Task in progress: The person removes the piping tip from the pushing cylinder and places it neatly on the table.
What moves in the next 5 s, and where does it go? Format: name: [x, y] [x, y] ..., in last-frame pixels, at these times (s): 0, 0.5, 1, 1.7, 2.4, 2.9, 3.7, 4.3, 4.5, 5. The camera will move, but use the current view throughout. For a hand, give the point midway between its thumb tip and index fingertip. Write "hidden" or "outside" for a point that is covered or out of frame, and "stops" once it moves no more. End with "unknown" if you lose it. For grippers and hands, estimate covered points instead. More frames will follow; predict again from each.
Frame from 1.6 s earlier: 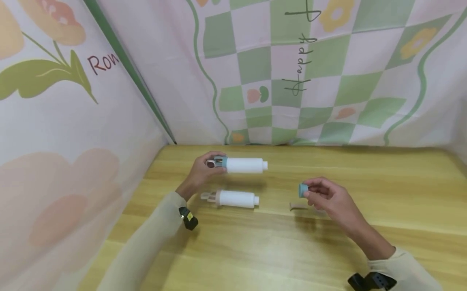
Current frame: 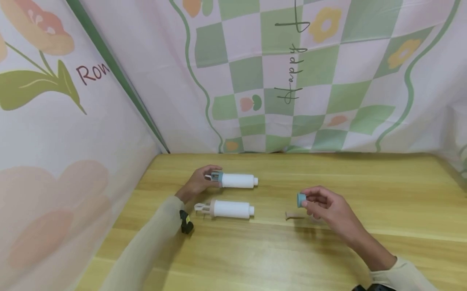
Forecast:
teal ring cap: [301, 200] [302, 201] [303, 203] [300, 205] [298, 207] [296, 209] [293, 210] [292, 211] stops
left hand: [232, 176] [231, 178] [226, 179] [215, 179] [232, 181] [247, 187] [281, 204] [296, 209] stops
right hand: [312, 197] [314, 198] [315, 200] [313, 201] [311, 204] [309, 207] [307, 208] [305, 209] [303, 209] [302, 210]

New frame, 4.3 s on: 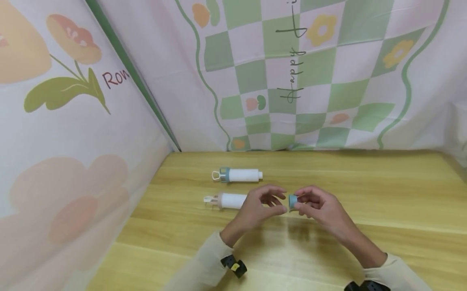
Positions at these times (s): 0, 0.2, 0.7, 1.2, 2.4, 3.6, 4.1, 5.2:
teal ring cap: [293, 201] [291, 202] [290, 202] [289, 199] [284, 199] stops
thin teal piping tip: hidden hidden hidden hidden [293, 199] [289, 201] [289, 201] [278, 198]

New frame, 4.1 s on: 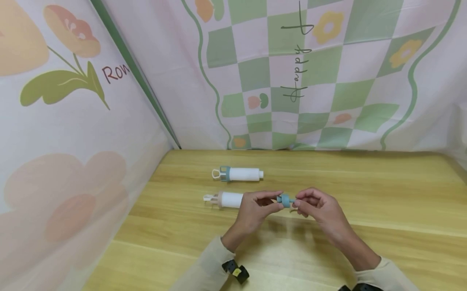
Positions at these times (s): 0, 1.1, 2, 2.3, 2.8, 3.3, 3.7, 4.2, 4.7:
teal ring cap: [286, 200] [286, 200] [287, 201] [288, 202] [300, 197] [315, 190] [325, 183] [327, 182] [323, 178]
thin teal piping tip: [291, 201] [280, 199] [281, 200] [281, 200] [285, 198] [286, 187] [292, 176] [295, 168] [297, 169]
left hand: [292, 199] [293, 200] [292, 199] [290, 201] [288, 199] [290, 190] [297, 181] [300, 172] [300, 172]
right hand: [305, 200] [300, 197] [300, 198] [301, 198] [312, 194] [326, 186] [334, 179] [335, 180] [330, 179]

